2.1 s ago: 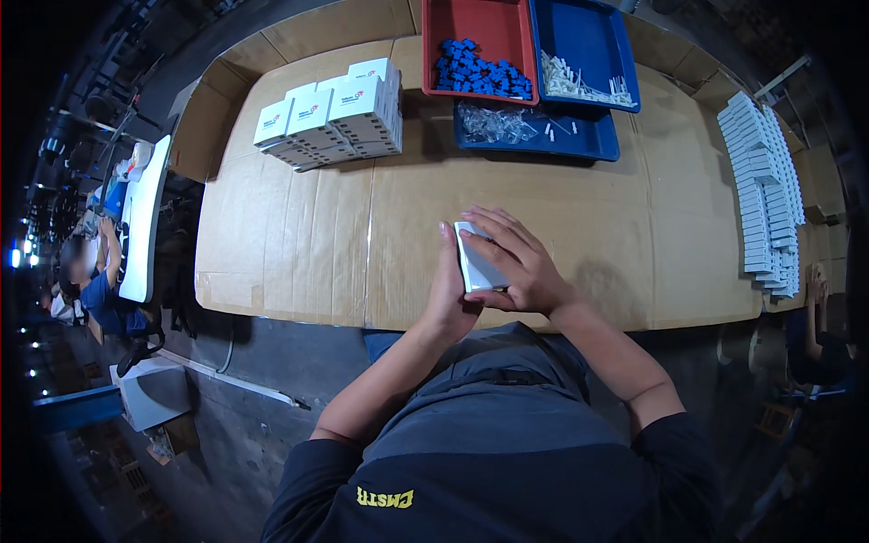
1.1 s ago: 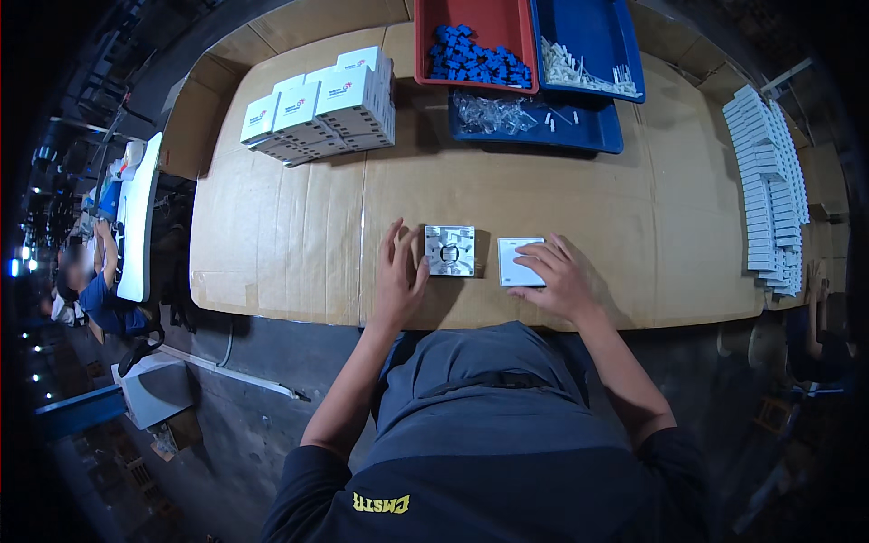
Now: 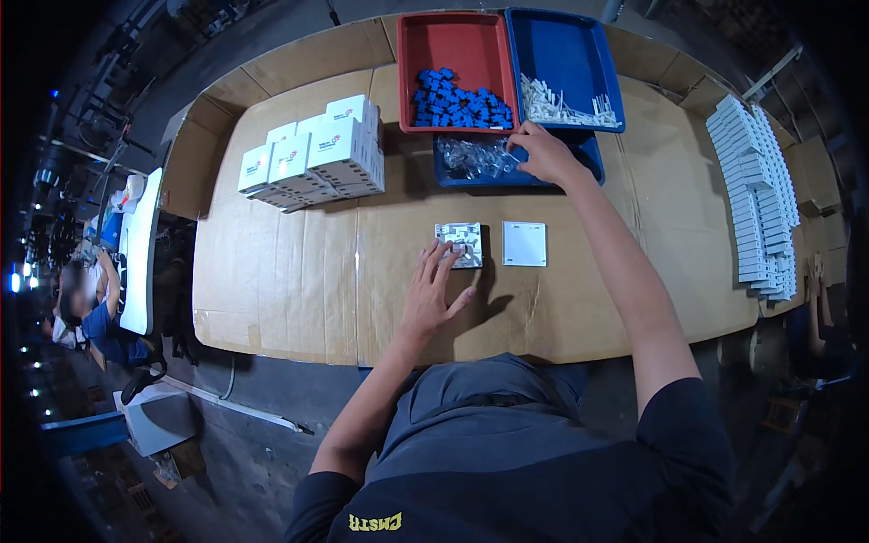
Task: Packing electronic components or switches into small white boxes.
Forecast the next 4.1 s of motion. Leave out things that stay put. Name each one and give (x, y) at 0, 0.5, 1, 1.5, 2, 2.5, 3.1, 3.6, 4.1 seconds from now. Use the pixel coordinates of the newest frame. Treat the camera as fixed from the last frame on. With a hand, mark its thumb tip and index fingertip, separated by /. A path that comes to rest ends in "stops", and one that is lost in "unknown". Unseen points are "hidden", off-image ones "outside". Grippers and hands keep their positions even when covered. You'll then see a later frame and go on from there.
small clear plastic zip bag: (505, 156) (510, 154) (498, 251) (515, 268) (548, 260) (518, 253) (494, 267) (494, 262) (495, 277)
left hand: (472, 289)/(458, 250) (459, 276)/(445, 249) (466, 247)/(480, 254) (500, 262)/(514, 267) (513, 260)/(525, 261) (501, 262)/(502, 261) (489, 270)/(495, 265) (492, 278)/(488, 275) (480, 265)/(489, 261)
right hand: (519, 164)/(514, 153) (524, 157)/(523, 156) (537, 236)/(530, 232) (533, 253)/(519, 257) (577, 240)/(554, 244) (541, 268)/(546, 258) (506, 278)/(501, 268) (508, 270)/(508, 262) (504, 281)/(504, 267)

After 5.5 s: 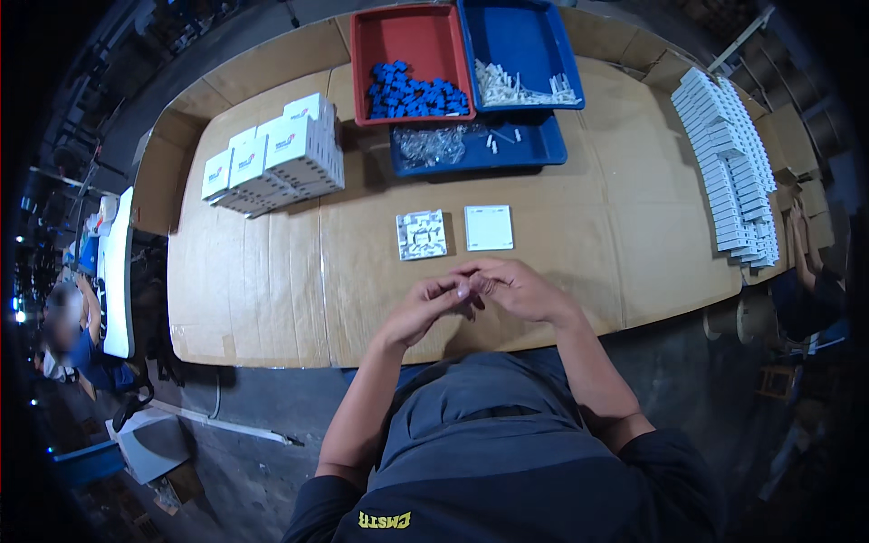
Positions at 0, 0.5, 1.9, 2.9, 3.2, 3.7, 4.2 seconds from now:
small clear plastic zip bag: (468, 289) (455, 298) (447, 291) (457, 286) (460, 286) (460, 284) (457, 278)
white plastic wall plug: hidden hidden (528, 65) (465, 261) (460, 274) hidden hidden
left hand: (463, 289)/(478, 290) (447, 274)/(473, 302) (439, 267)/(468, 286) (445, 261)/(472, 272) (447, 265)/(470, 275) (450, 264)/(474, 272) (440, 254)/(480, 270)
right hand: (472, 281)/(459, 287) (527, 109)/(527, 108) (532, 58)/(532, 60) (469, 264)/(469, 261) (463, 274)/(467, 277) (452, 283)/(465, 289) (543, 91)/(537, 87)

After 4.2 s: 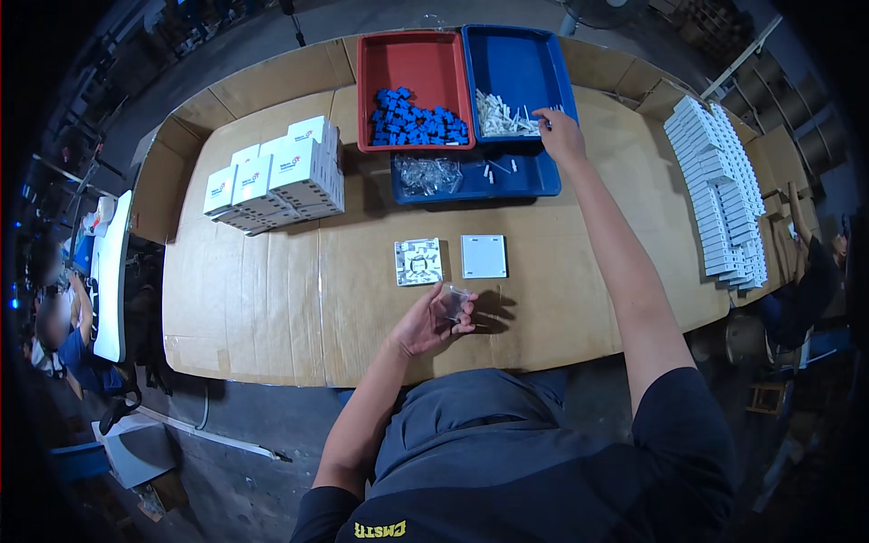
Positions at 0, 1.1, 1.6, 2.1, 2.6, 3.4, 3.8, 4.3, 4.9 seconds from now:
small metal screw: hidden (543, 116) (473, 266) (454, 294) hidden hidden hidden hidden hidden
small metal screw: hidden hidden hidden hidden hidden hidden hidden (538, 112) (475, 265)
right hand: (540, 123)/(535, 118) (540, 114)/(539, 111) (486, 263)/(483, 259) (463, 293)/(457, 288) (449, 287)/(451, 295) (473, 239)/(468, 240) (526, 117)/(524, 113) (535, 110)/(536, 108) (486, 262)/(486, 259)

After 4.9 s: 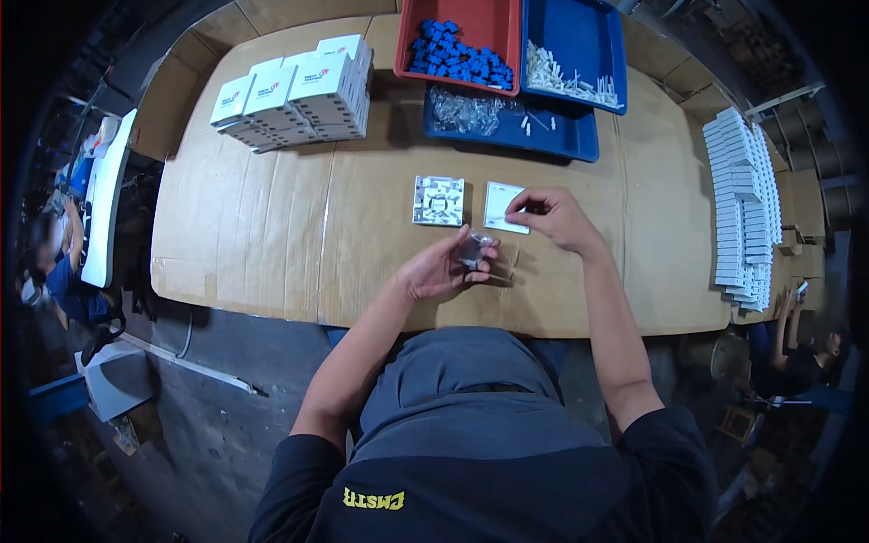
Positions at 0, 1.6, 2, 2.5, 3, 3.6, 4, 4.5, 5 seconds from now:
small clear plastic zip bag: (474, 251) (476, 238) (483, 233) (475, 237) stops
left hand: (461, 225)/(492, 244) (463, 234)/(482, 241) (468, 240)/(472, 234) (471, 242)/(472, 235) (470, 244)/(472, 237) (469, 242)/(473, 238) (466, 240)/(469, 236) (474, 247)/(475, 233) (468, 245)/(466, 237)
right hand: (512, 216)/(512, 213) (483, 237)/(476, 236) (494, 236)/(485, 234) (488, 237)/(478, 233) (487, 245)/(487, 236) (490, 245)/(491, 238) (488, 246)/(485, 241) (494, 240)/(489, 238) (499, 246)/(500, 244)

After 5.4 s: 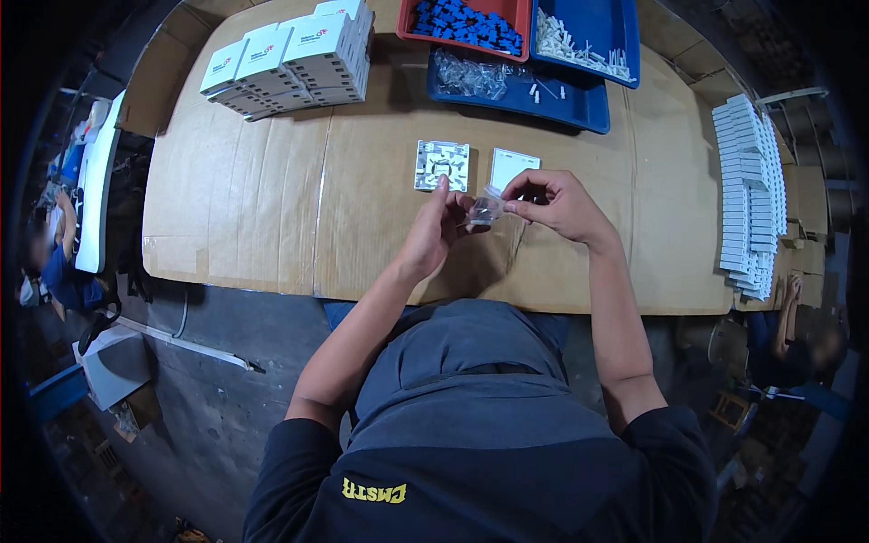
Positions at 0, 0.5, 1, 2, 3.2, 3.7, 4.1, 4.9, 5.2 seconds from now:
small clear plastic zip bag: (485, 209) (491, 215) (482, 229) (481, 215) (482, 220) (478, 225) (480, 221) (479, 219) (492, 238)
white plastic wall plug: hidden hidden hidden (600, 57) (491, 204) (480, 216) hidden hidden hidden
thin white cable tie: hidden hidden hidden hidden hidden hidden hidden (582, 50) (607, 42)
left hand: (443, 182)/(474, 201) (475, 184)/(510, 203) (475, 207)/(503, 216) (462, 188)/(500, 207) (468, 193)/(501, 209) (469, 200)/(493, 213) (471, 199)/(493, 206) (466, 195)/(499, 208) (484, 226)/(509, 226)
right hand: (513, 207)/(509, 202) (509, 204)/(506, 202) (575, 90)/(575, 88) (606, 58)/(607, 57) (507, 206)/(504, 198) (489, 217)/(480, 212) (478, 207)/(478, 215) (589, 50)/(592, 46) (611, 44)/(614, 43)

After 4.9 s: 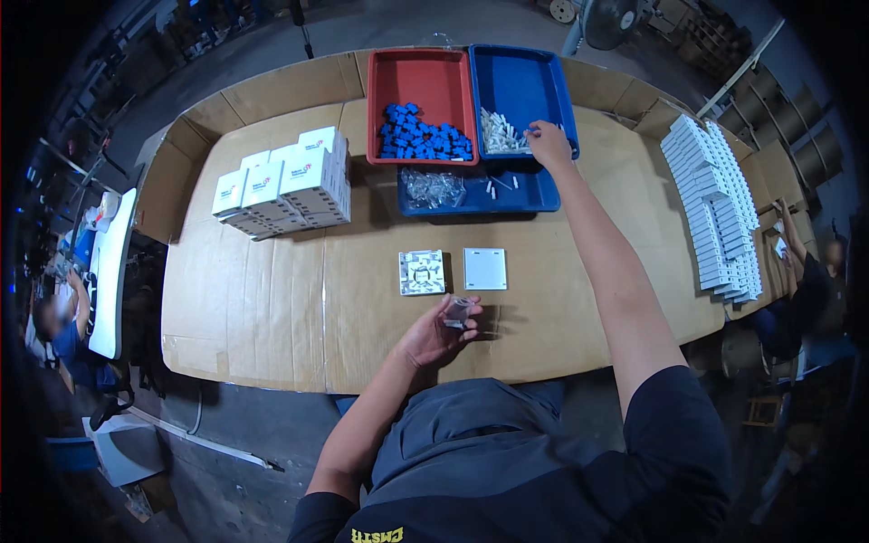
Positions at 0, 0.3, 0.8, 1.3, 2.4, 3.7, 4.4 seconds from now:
small clear plastic zip bag: (458, 314) (470, 328) (467, 284) (464, 294) (467, 301) (452, 291) (451, 293)
thin white cable tie: (523, 134) (539, 122) (505, 232) (457, 283) hidden (452, 299) hidden
left hand: (443, 295)/(473, 301) (460, 319)/(483, 314) (447, 266)/(484, 264) (445, 274)/(476, 271) (462, 294)/(472, 296) (436, 283)/(438, 279) (437, 284)/(438, 281)
right hand: (528, 133)/(531, 128) (543, 123)/(546, 120) (529, 219)/(531, 213) (466, 275)/(463, 268) (478, 298)/(474, 286) (466, 279)/(463, 274) (459, 283)/(457, 279)

